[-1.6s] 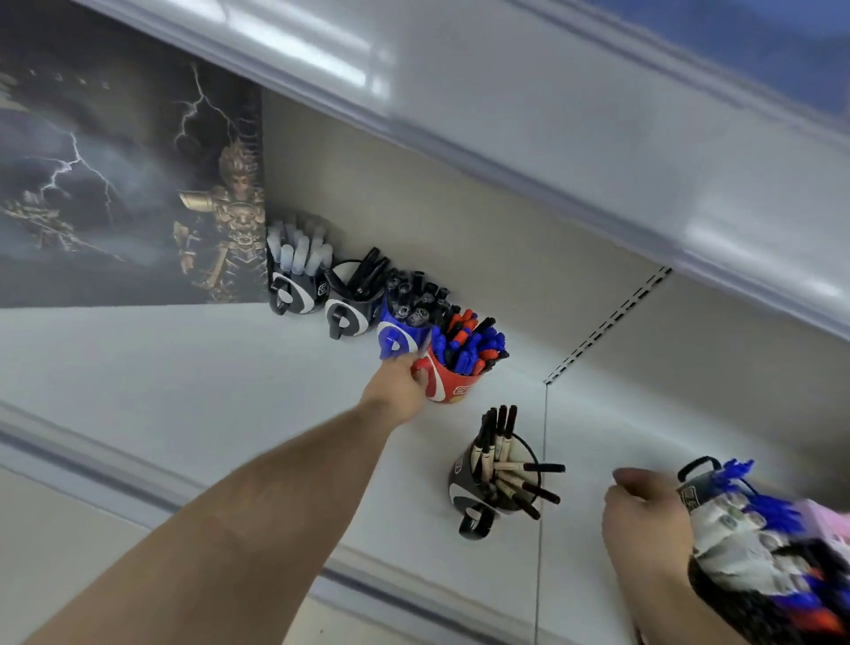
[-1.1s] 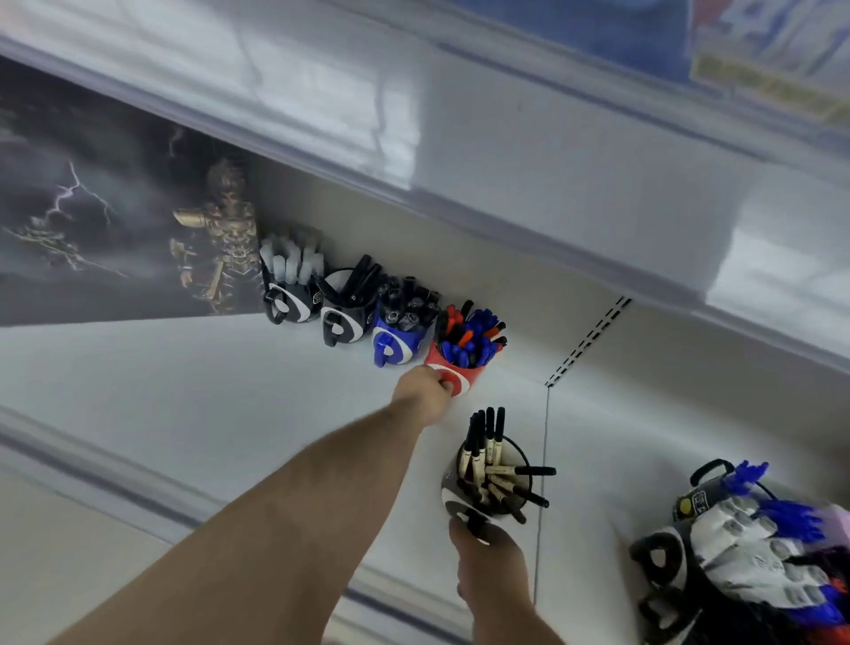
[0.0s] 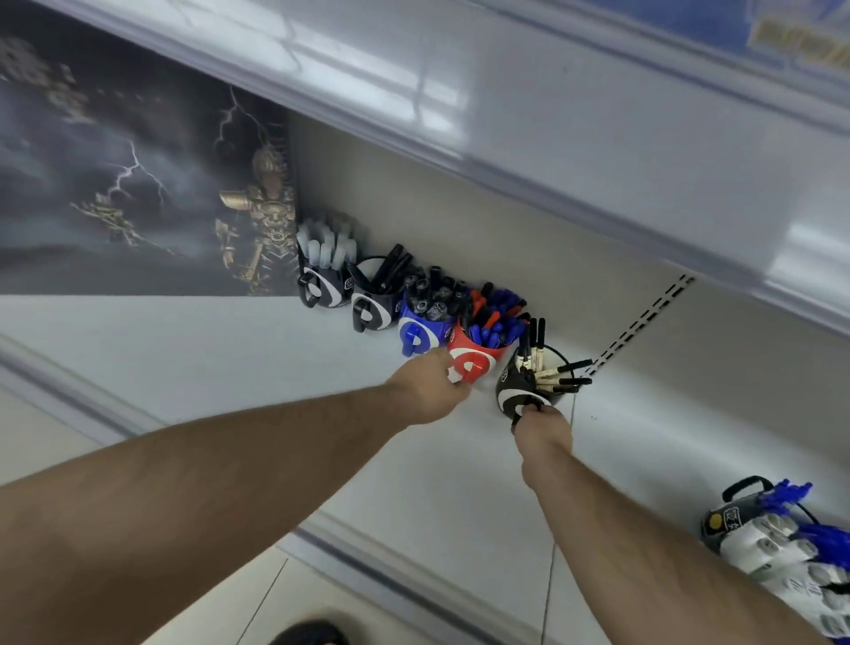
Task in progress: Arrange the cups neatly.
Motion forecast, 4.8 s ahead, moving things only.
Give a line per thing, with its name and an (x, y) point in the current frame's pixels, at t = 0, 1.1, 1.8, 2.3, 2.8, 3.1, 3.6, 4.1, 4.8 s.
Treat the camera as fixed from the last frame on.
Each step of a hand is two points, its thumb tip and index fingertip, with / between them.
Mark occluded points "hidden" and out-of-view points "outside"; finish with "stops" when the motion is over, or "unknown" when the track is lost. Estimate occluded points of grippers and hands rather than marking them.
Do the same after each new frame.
black cup packed with black pens: outside outside outside (666, 593) (638, 588) (596, 565) (596, 562) (583, 539) (428, 366)
red cup of black and red pens: outside outside outside outside outside outside outside (687, 635) (495, 439)
left hand: (466, 379)/(448, 356) (736, 625)/(714, 561) (670, 629)/(711, 589) (630, 620)/(621, 605) (608, 636)/(582, 639) (570, 612)/(566, 635) (559, 616)/(564, 635) (545, 573)/(550, 601) (387, 409)/(396, 436)
right hand: (528, 408)/(520, 406) outside outside outside/(741, 635) outside outside outside outside (503, 503)/(478, 506)

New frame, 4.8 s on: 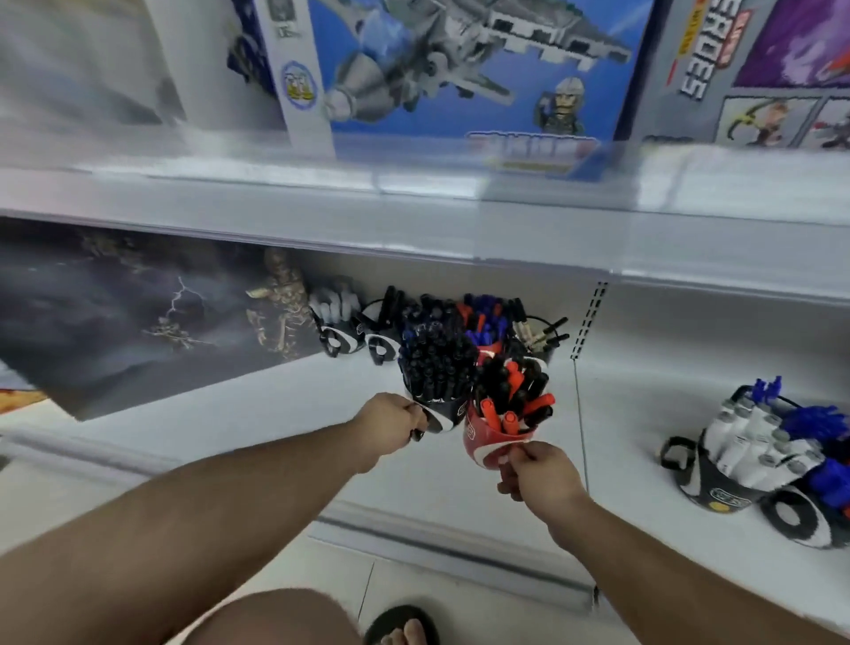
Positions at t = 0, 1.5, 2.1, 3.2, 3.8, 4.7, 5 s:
black cup packed with black pens: (437, 372) (341, 350) stops
red cup of black and red pens: (503, 412) (393, 372) (388, 366) (388, 373) stops
black cup of white pens: (738, 460) hidden hidden (736, 460) (701, 464) (665, 476) (555, 419)
black cup of blue, black and red pens: (817, 496) (817, 496) (817, 496) (817, 496) (804, 489) (759, 506) (660, 458)
left hand: (412, 412)/(425, 431) (324, 375)/(333, 391) (370, 365)/(363, 360) (690, 478)/(689, 436) (679, 492)/(675, 513) (626, 498)/(639, 514) (532, 456)/(549, 471)
right hand: (521, 458)/(503, 466) (380, 401)/(373, 407) (417, 404)/(409, 402) (830, 516)/outside (837, 547)/outside (795, 574)/(781, 573) (679, 509)/(668, 511)

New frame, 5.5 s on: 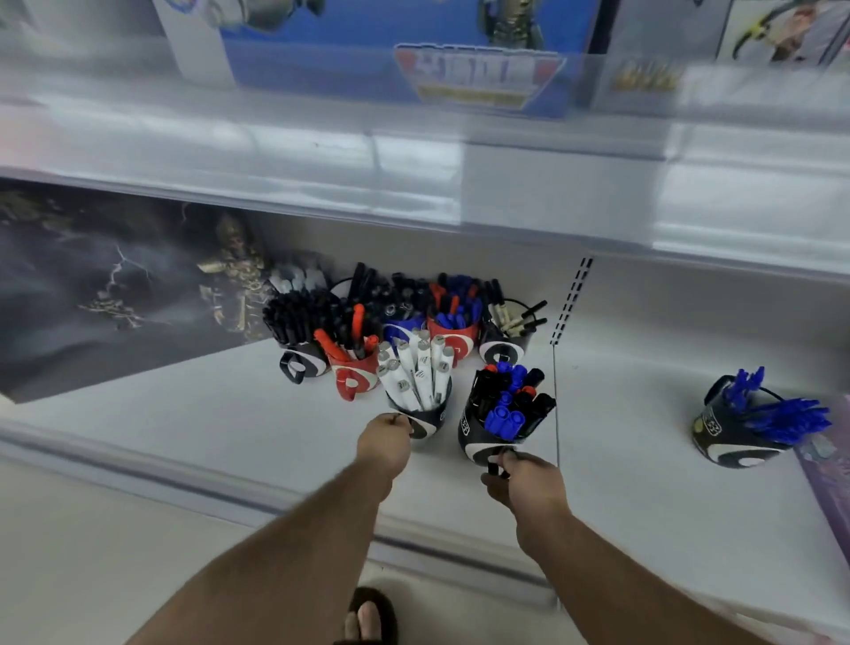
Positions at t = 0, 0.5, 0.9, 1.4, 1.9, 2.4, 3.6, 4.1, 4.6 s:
black cup of white pens: (417, 386) (416, 360) (418, 352) stops
black cup of blue, black and red pens: (501, 414) (480, 375) stops
black cup of blue pens: (744, 424) (744, 424) (744, 424) (744, 424) (744, 424) (745, 422) (568, 430) (551, 432) (552, 384)
left hand: (398, 421)/(415, 431) (395, 388)/(408, 399) (405, 376)/(409, 384) (474, 397)/(462, 403) (620, 463)/(610, 447) (592, 453)/(590, 439) (548, 460)/(560, 477) (541, 485)/(554, 489) (490, 469)/(485, 431)
right hand: (505, 461)/(493, 462) (476, 414)/(469, 411) (469, 400)/(461, 403) (616, 447)/(606, 452) (753, 446)/(840, 439) (709, 411)/(780, 421) (627, 464)/(630, 479) (540, 476)/(538, 490) (561, 419)/(551, 418)

